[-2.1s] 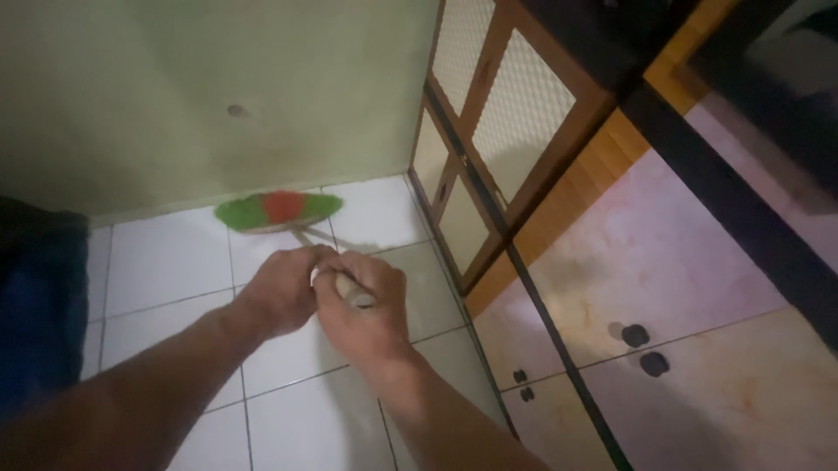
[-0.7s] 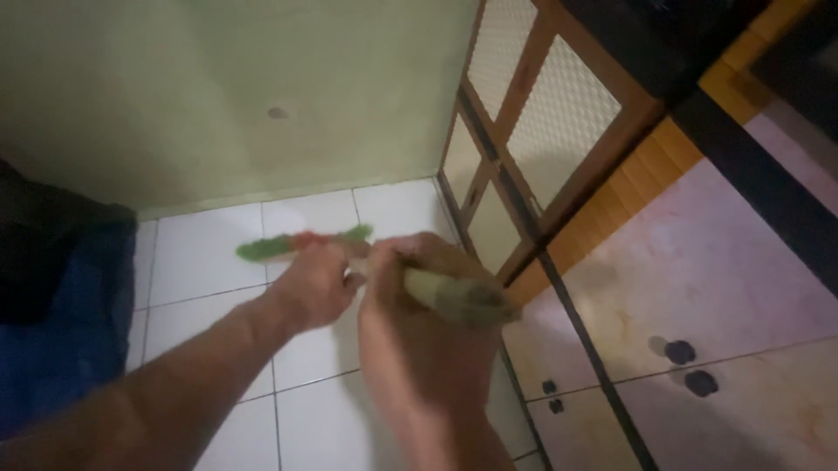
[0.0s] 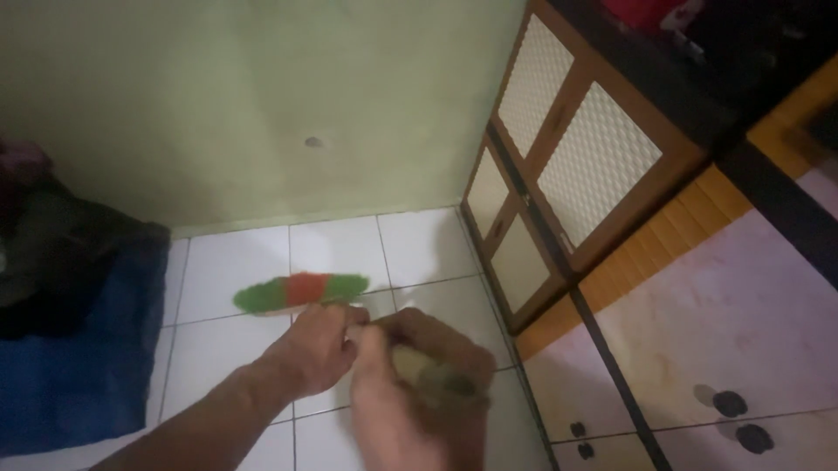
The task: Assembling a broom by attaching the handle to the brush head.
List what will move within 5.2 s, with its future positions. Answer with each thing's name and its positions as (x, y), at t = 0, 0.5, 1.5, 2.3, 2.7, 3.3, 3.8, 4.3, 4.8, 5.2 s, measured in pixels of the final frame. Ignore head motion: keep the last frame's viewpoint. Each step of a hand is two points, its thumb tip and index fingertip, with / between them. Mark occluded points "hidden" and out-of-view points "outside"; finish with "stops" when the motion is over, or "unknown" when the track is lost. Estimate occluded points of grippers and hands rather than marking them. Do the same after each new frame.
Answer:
broom with green and red bristles: (305, 292) (276, 244) (200, 272) (217, 262) (232, 299) (324, 260) (364, 270) (365, 282) (335, 384) (237, 397)
left hand: (351, 342)/(364, 317) (327, 324)/(334, 314) (263, 373)/(277, 352) (260, 347)/(273, 319) (296, 354)/(305, 342) (358, 364)/(368, 343) (414, 327)/(427, 326) (411, 393)/(412, 376) (443, 469)/(455, 448) outside/(330, 434)
right hand: (373, 334)/(365, 341) (311, 318)/(316, 310) (228, 367)/(237, 361) (220, 341)/(221, 333) (227, 339)/(220, 327) (350, 369)/(351, 359) (415, 345)/(407, 352) (415, 397)/(413, 384) outside outside/(332, 468)

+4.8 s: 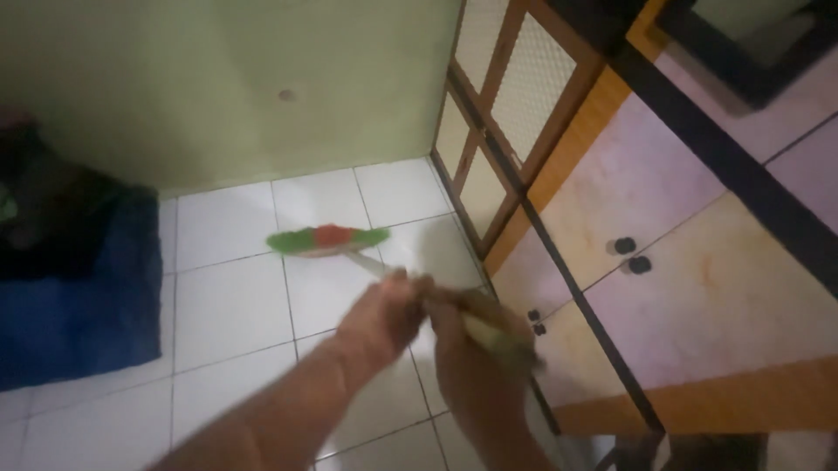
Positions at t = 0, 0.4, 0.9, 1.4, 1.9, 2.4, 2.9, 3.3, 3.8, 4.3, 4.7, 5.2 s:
broom with green and red bristles: (334, 241) (258, 269) (269, 296) (258, 277) (254, 281) (277, 281) (273, 281) (278, 278) (256, 261) (230, 230) (236, 264) (230, 244)
left hand: (423, 309)/(432, 299) (337, 334)/(334, 306) (350, 347)/(347, 339) (327, 362)/(324, 356) (328, 309)/(328, 306) (345, 355)/(346, 335) (346, 319)/(347, 318) (337, 362)/(337, 335) (342, 334)/(344, 320) (332, 275)/(330, 277) (347, 311)/(348, 311) (343, 291)/(338, 286)
right hand: (440, 300)/(438, 288) (341, 323)/(338, 316) (349, 357)/(348, 365) (303, 375)/(303, 371) (316, 319)/(316, 333) (342, 358)/(340, 349) (357, 328)/(353, 354) (324, 367)/(323, 360) (337, 337)/(337, 329) (336, 249)/(342, 259) (370, 307)/(368, 314) (368, 307)/(355, 316)

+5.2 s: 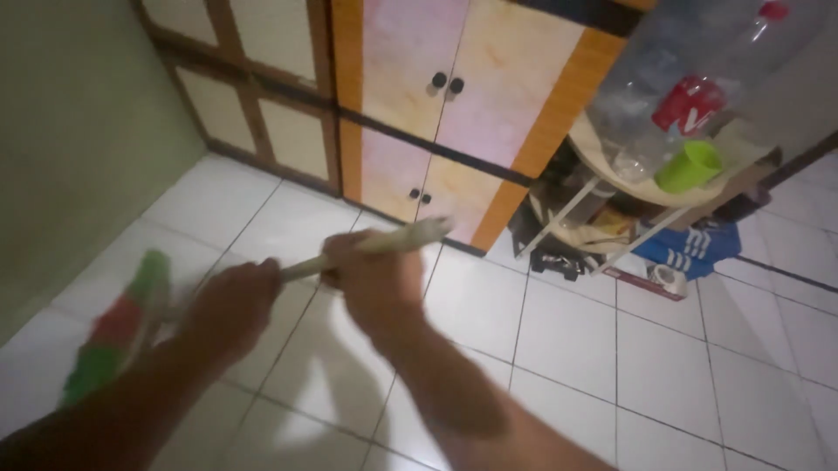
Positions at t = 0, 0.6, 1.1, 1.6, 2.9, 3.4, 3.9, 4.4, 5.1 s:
broom with green and red bristles: (127, 328) (156, 299) (195, 245) (276, 285) (240, 264) (291, 288) (243, 246) (318, 290) (280, 224)
left hand: (275, 284)/(265, 286) (312, 295)/(310, 285) (326, 290)/(323, 286) (441, 297)/(444, 287) (372, 293)/(370, 284) (432, 305)/(432, 301) (386, 280)/(383, 273) (484, 309)/(487, 309) (415, 278)/(419, 251)
right hand: (331, 239)/(326, 258) (373, 253)/(368, 257) (368, 259)/(358, 274) (532, 269)/(518, 278) (427, 272)/(422, 277) (536, 287)/(521, 284) (454, 277)/(444, 276) (598, 290)/(581, 292) (494, 255)/(484, 250)

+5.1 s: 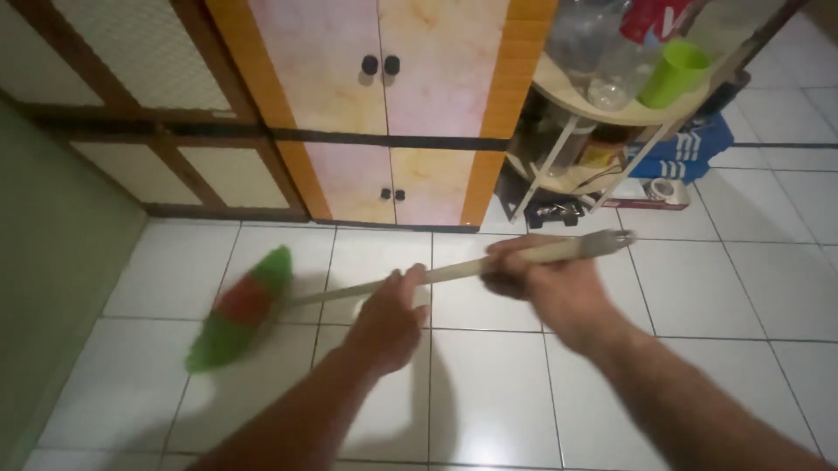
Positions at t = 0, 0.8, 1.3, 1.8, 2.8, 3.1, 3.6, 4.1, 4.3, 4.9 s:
broom with green and red bristles: (251, 305) (305, 306) (389, 308) (333, 336) (286, 394) (325, 363) (385, 349) (251, 393) (271, 400) (219, 401)
left hand: (423, 305)/(417, 272) (439, 300)/(434, 300) (519, 293)/(518, 280) (472, 337)/(466, 326) (452, 377)/(439, 362) (483, 337)/(475, 329) (584, 332)/(567, 324) (413, 386)/(412, 374) (441, 390)/(436, 382) (447, 368)/(443, 359)
right hand: (504, 258)/(491, 254) (499, 273)/(493, 278) (664, 233)/(648, 240) (564, 292)/(553, 294) (538, 375)/(519, 355) (592, 338)/(571, 333) (749, 300)/(715, 300) (491, 359)/(476, 362) (542, 353)/(527, 355) (558, 327)/(530, 334)

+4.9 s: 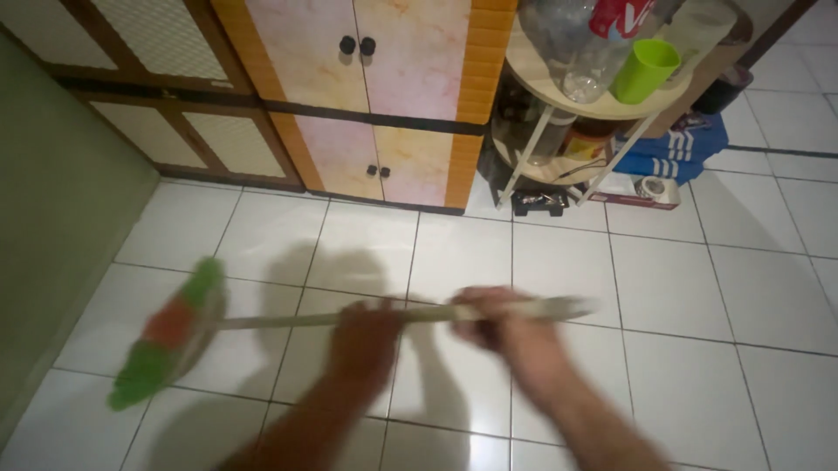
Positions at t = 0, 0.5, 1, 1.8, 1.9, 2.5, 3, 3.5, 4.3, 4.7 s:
broom with green and red bristles: (181, 326) (194, 357) (248, 370) (302, 454) (315, 459) outside outside outside outside outside
left hand: (395, 326)/(394, 319) (373, 348)/(361, 342) (409, 349)/(391, 346) (445, 391)/(435, 377) (463, 392)/(437, 389) (434, 428)/(427, 433) (431, 418)/(429, 423) (429, 421)/(419, 428) (436, 423)/(428, 430) (435, 426)/(425, 434)
right hand: (486, 294)/(464, 300) (422, 325)/(416, 324) (467, 328)/(460, 329) (530, 397)/(523, 397) (533, 402)/(529, 404) outside (480, 468)/(473, 457) (481, 450)/(472, 452) (482, 466)/(474, 464) (481, 470)/(471, 470)

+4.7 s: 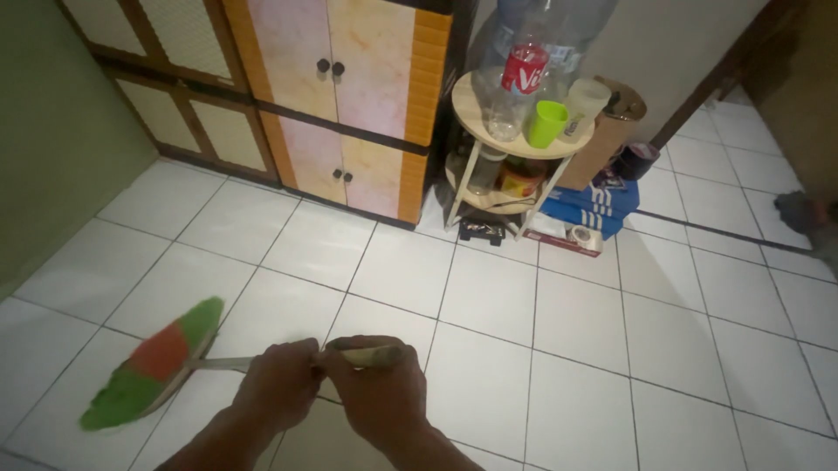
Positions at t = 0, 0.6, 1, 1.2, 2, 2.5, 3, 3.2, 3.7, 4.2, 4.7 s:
broom with green and red bristles: (168, 356) (160, 362) (159, 364) (157, 364) (148, 363) (152, 366) (123, 385) (129, 391) (215, 407) (145, 355) (191, 342)
left hand: (321, 361)/(312, 368) (314, 362)/(306, 377) (316, 365)/(305, 379) (310, 368)/(299, 380) (306, 376)/(303, 380) (314, 374)/(305, 383) (310, 368)/(307, 364) (285, 385)/(286, 381) (391, 356)/(386, 347) (287, 409)/(295, 388) (354, 324)/(356, 315)
right hand: (324, 352)/(321, 360) (319, 354)/(317, 363) (315, 358)/(314, 365) (316, 371)/(312, 369) (309, 366)/(313, 371) (312, 365)/(313, 367) (346, 333)/(336, 347) (315, 347)/(311, 359) (452, 304)/(441, 321) (319, 327)/(316, 336) (443, 286)/(429, 297)

